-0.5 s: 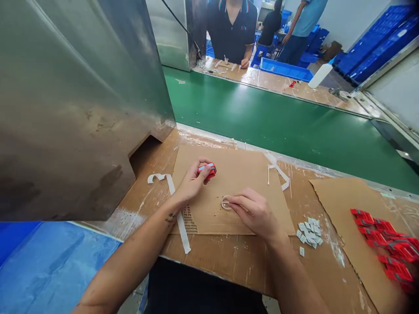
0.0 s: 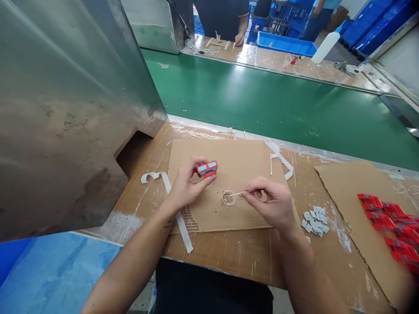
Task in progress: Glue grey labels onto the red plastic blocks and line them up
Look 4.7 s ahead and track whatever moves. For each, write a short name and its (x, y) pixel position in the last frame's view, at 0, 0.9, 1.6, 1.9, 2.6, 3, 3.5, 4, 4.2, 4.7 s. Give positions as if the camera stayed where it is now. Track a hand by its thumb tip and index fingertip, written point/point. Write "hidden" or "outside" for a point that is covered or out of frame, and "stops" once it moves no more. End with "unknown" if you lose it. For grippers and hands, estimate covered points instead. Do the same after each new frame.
red plastic block: (207, 169) (223, 186) (213, 177) (208, 172) (224, 179) (225, 182) (225, 183) (227, 185) (227, 185) (225, 189)
cotton swab: (238, 194) (235, 189) (228, 198) (231, 204) stops
small grey label: hidden hidden hidden hidden (275, 188) (227, 190) (226, 192) (227, 192) stops
left hand: (215, 176)/(210, 166) (229, 193)/(227, 185) (219, 183)/(219, 174) (214, 180)/(210, 161) (228, 197)/(230, 172) (228, 199)/(229, 178) (227, 196)/(230, 180) (228, 200)/(233, 183) stops
right hand: (244, 191)/(246, 195) (244, 189)/(249, 190) (236, 205)/(234, 207) (323, 206)/(315, 205) (275, 189)/(272, 190) (228, 190)/(228, 196) (227, 192)/(229, 200) (227, 193)/(231, 202) (226, 193)/(229, 201) (227, 194)/(232, 178)

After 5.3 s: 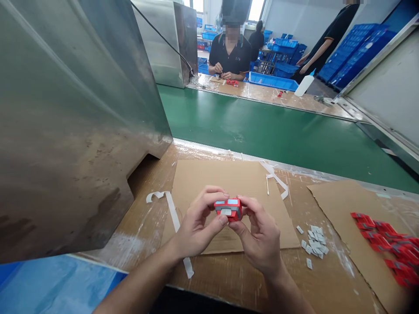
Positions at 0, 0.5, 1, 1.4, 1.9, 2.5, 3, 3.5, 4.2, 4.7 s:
red plastic block: (228, 208) (240, 221) (239, 221) (237, 224) (239, 225) (237, 222) (236, 223) (236, 224) (234, 227) (233, 228)
small grey label: (226, 212) (233, 217) (233, 219) (232, 219) (231, 220) (233, 219) (233, 222) (233, 226) stops
left hand: (226, 217)/(231, 201) (231, 222)/(236, 220) (231, 220)/(236, 216) (227, 223)/(234, 221) (230, 224)/(234, 219) (228, 222)/(233, 220) (227, 227)/(238, 225) (231, 232)/(237, 228) (233, 241)/(238, 226) (234, 251)/(237, 233)
right hand: (229, 220)/(235, 200) (233, 228)/(241, 206) (234, 226)/(241, 209) (237, 224)/(239, 214) (237, 224)/(242, 215) (238, 223)/(242, 215) (240, 222)/(241, 216) (240, 224)/(241, 221) (243, 224)/(241, 217) (236, 230)/(237, 218)

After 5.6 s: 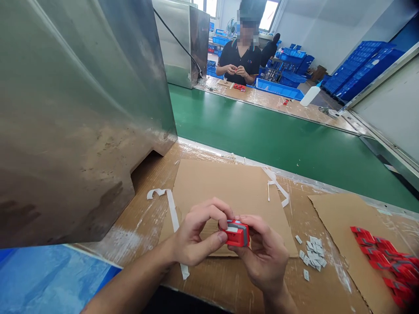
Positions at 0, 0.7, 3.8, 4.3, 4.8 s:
left hand: (228, 237)/(227, 236) (220, 232)/(229, 234) outside (74, 153)/(74, 142) unknown
right hand: (232, 240)/(239, 221) (236, 231)/(237, 226) unknown

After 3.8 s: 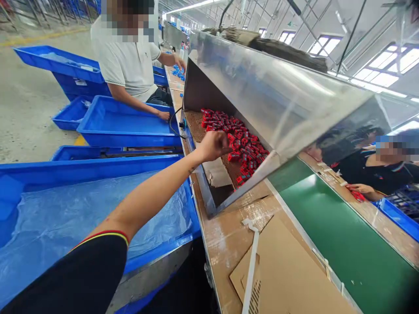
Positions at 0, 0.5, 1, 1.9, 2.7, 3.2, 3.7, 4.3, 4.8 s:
red plastic block: hidden hidden (182, 226) (315, 287) outside outside outside (311, 296) outside
left hand: (236, 150)/(224, 149) (235, 161)/(239, 157) (175, 224)/(182, 213) (320, 305)/(319, 284) outside outside outside (310, 306)/(319, 293) outside

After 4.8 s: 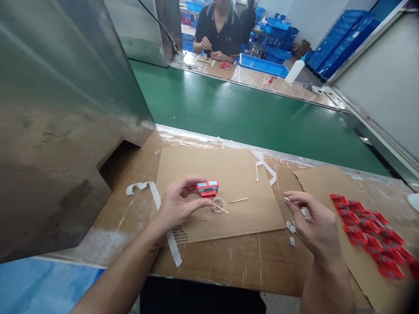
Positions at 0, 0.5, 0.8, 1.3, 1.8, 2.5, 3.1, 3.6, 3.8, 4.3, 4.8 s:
red plastic block: (208, 188) (213, 198) (214, 199) (214, 201) (218, 204) (226, 211) (226, 213) (224, 214) (222, 216) (219, 212) (222, 212)
small grey label: (287, 199) (218, 204) (217, 205) (218, 206) (218, 210) (216, 210) (214, 211) (216, 212) (216, 215) (215, 215) hidden
left hand: (214, 202)/(206, 182) (219, 218)/(218, 190) (220, 217)/(219, 193) (219, 216)/(219, 194) (216, 217)/(220, 197) (218, 217)/(219, 212) (217, 216)/(217, 213) (218, 219)/(212, 220) (220, 223)/(216, 219) (217, 220)/(218, 217) (217, 216)/(219, 211)
right hand: (285, 201)/(284, 199) (224, 207)/(216, 212) (223, 207)/(213, 208) (225, 209)/(217, 212) (221, 214)/(228, 194) (223, 217)/(227, 199) (222, 222)/(226, 204) (221, 223)/(226, 206) (222, 220)/(224, 208) (226, 217)/(223, 213) (223, 218)/(223, 205)

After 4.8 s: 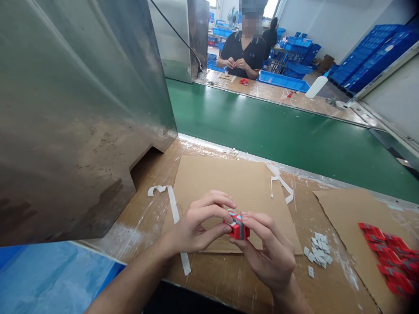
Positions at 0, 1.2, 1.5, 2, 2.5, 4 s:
small grey label: hidden (232, 218) hidden hidden hidden (231, 227)
left hand: (233, 229)/(235, 226) (229, 219)/(232, 221) (226, 220)/(233, 222) (227, 224)/(234, 226) (227, 226)/(234, 230) (231, 231)/(231, 226)

